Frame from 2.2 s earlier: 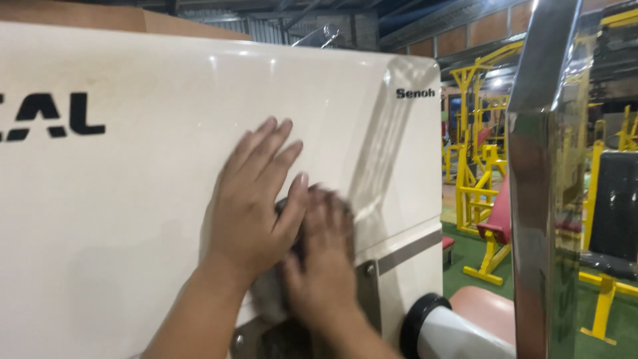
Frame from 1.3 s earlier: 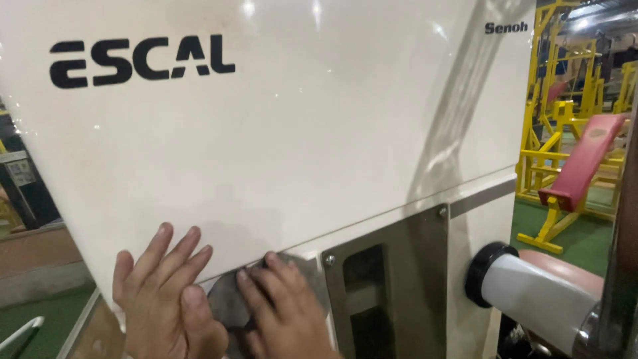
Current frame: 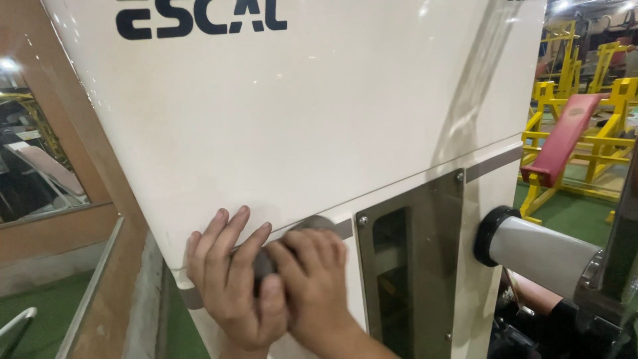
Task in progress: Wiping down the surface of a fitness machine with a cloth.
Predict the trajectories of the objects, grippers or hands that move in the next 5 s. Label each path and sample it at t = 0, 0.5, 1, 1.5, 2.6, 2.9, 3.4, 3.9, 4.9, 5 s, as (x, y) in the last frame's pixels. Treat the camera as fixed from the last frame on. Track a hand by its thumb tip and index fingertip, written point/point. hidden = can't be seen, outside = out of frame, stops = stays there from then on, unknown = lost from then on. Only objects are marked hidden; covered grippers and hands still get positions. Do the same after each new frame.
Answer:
gray and black cleaning cloth: (289, 249) (349, 237) (323, 254) (442, 227) (354, 245) (369, 229) (454, 196) (432, 206) (462, 184) (466, 179)
left hand: (269, 278)/(265, 228) (292, 259)/(278, 219) (300, 255)/(287, 219) (261, 284)/(244, 237) (279, 297)/(272, 258) (355, 257)/(347, 233) (398, 232)/(388, 202) (402, 231)/(395, 198) (397, 233)/(397, 196) (396, 233)/(396, 195)
right hand: (268, 274)/(277, 239) (341, 235)/(349, 206) (322, 262)/(325, 225) (454, 216)/(460, 199) (352, 238)/(359, 218) (359, 240)/(362, 218) (452, 183)/(457, 169) (429, 202)/(435, 183) (465, 178)/(464, 167) (472, 173)/(474, 159)

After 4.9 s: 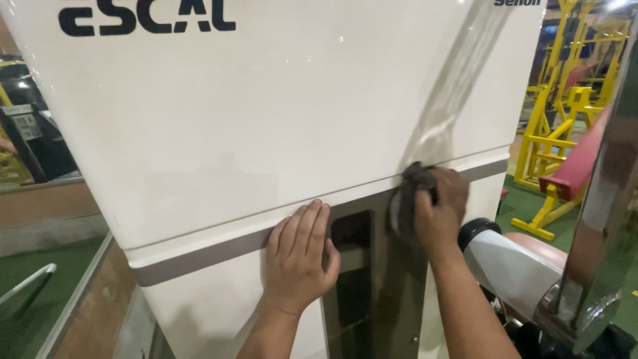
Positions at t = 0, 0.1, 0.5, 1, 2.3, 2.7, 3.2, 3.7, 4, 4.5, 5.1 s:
gray and black cleaning cloth: (415, 197) (417, 193) (338, 212) (399, 218) (513, 167) (469, 184) (485, 175) (494, 176) (472, 187) (357, 218) (405, 211)
left hand: (327, 241)/(324, 204) (326, 240)/(322, 203) (323, 241)/(319, 206) (341, 238)/(344, 205) (450, 216)/(459, 180) (448, 214)/(455, 177) (404, 220)/(412, 188) (437, 225)/(453, 188) (401, 227)/(409, 193) (308, 257)/(297, 229) (301, 251)/(292, 227)
right hand: (418, 192)/(420, 181) (424, 187)/(427, 173) (331, 221)/(331, 201) (393, 204)/(394, 189) (513, 172)/(521, 156) (461, 192)/(457, 178) (478, 181)/(485, 163) (483, 184)/(490, 161) (448, 197)/(449, 177) (327, 251)/(322, 218) (399, 208)/(400, 191)

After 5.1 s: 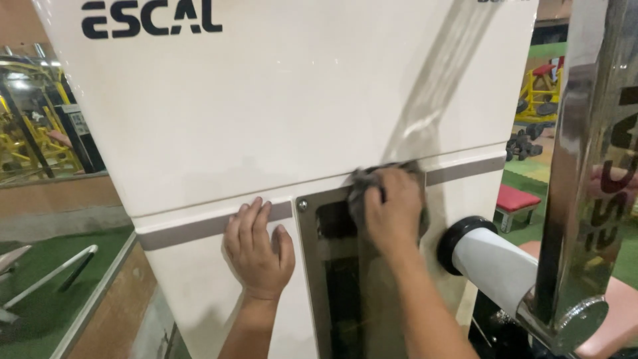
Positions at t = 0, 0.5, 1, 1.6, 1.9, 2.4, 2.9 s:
gray and black cleaning cloth: (379, 194) (310, 203) (351, 199) (276, 207) (317, 215) (327, 266) (337, 258)
left hand: (277, 226)/(267, 203) (279, 228)/(267, 209) (271, 235)/(266, 207) (260, 234)/(230, 225) (275, 254)/(260, 224) (294, 272)/(269, 225) (310, 282)/(281, 231)
right hand: (373, 191)/(375, 175) (285, 226)/(286, 203) (345, 209)/(352, 188) (258, 219)/(247, 202) (319, 213)/(313, 194) (360, 247)/(355, 227) (362, 238)/(348, 221)

